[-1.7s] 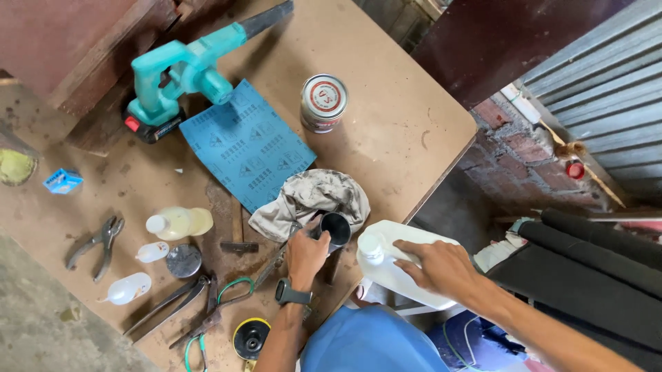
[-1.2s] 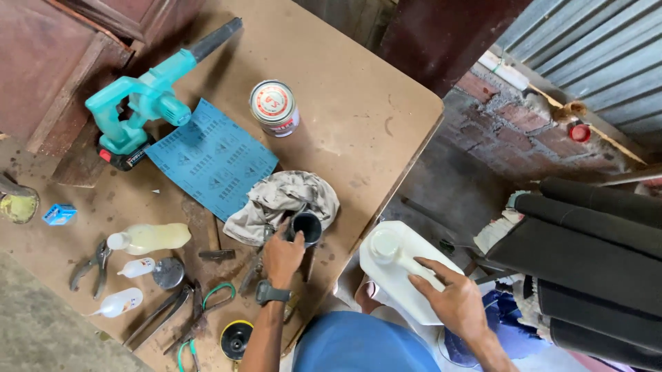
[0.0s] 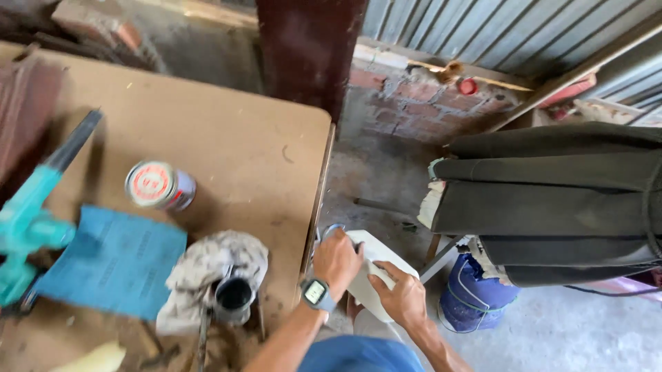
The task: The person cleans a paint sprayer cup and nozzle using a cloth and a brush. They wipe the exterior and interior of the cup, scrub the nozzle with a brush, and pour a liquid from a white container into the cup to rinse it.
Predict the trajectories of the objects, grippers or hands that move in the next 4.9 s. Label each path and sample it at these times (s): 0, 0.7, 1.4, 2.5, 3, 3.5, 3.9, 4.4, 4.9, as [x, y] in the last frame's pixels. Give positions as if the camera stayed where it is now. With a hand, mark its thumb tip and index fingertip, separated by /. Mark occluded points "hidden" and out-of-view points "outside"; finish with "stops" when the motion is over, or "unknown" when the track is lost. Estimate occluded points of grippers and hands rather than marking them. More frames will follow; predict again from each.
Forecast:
white plastic jug: [376, 273] [382, 174] [364, 151] [356, 157] [354, 180] stops
stained white cloth: [212, 271] [212, 271] [212, 271] [212, 271] [212, 271] [212, 271] [229, 287] [231, 267] [287, 214]
metal paint spray gun with cup: [231, 302] [231, 302] [231, 302] [231, 302] [231, 302] [231, 302] [231, 302] [260, 280] [248, 280]
left hand: [363, 243]/[343, 246] [365, 192]/[351, 192] [353, 168]/[349, 159] [342, 170]/[346, 167] [300, 222]/[298, 222] [243, 355]/[232, 352] [279, 327]/[243, 305] [281, 284]/[246, 268] [267, 280]/[235, 269]
right hand: [372, 278]/[375, 266] [375, 213]/[376, 216] [354, 176]/[355, 175] [351, 180]/[352, 176] [342, 236]/[339, 232] [394, 244]/[399, 240] [244, 260]/[229, 242] [237, 246]/[225, 237] [295, 205]/[290, 180]

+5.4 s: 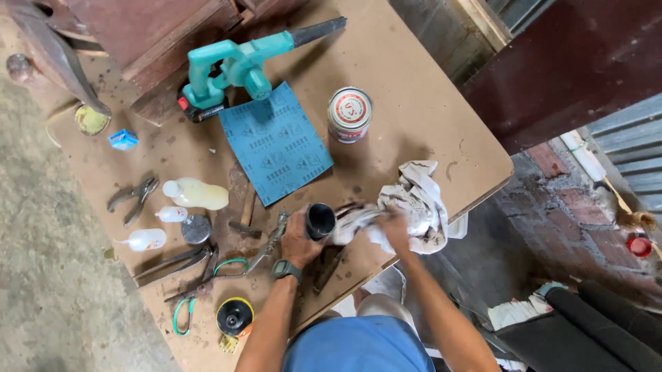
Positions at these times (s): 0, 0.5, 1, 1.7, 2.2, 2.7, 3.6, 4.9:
stained white cloth: [412, 207] [396, 204] [379, 224] [347, 231] [345, 221] [381, 222] [397, 221] [419, 244]
round metal sprayer cup lid: [195, 228] [195, 228] [195, 228] [195, 228] [196, 227] [337, 265] [333, 254] [338, 250]
left hand: [326, 236]/[309, 204] [331, 239]/[302, 203] [290, 270]/[272, 270] [216, 228]/[184, 233] [192, 223]/[180, 234] [320, 267]/[321, 261] [326, 268]/[325, 258] [326, 256]/[315, 251]
right hand: [376, 217]/[382, 205] [386, 207]/[387, 201] [341, 237]/[327, 221] [347, 229]/[344, 221] [349, 176]/[349, 179] [345, 221]/[334, 214] [349, 230]/[334, 220] [344, 242]/[328, 227]

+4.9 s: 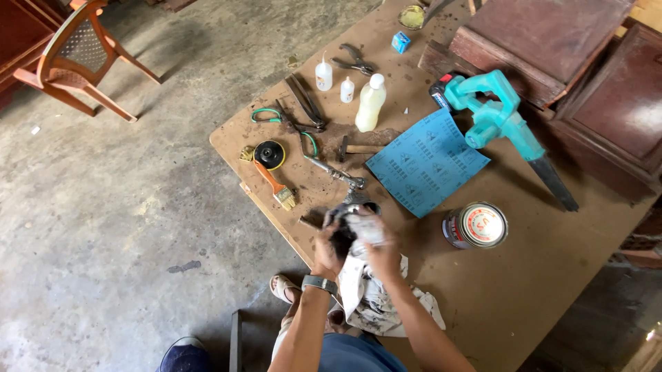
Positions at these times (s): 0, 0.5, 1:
stained white cloth: [378, 284] [362, 283] [316, 290]
round metal sprayer cup lid: [341, 227] [292, 230] [236, 259]
left hand: [334, 217]/[336, 207] [277, 219]/[291, 204] [210, 243]/[227, 226]
right hand: [352, 229]/[363, 213] [302, 222]/[301, 191] [244, 236]/[243, 204]

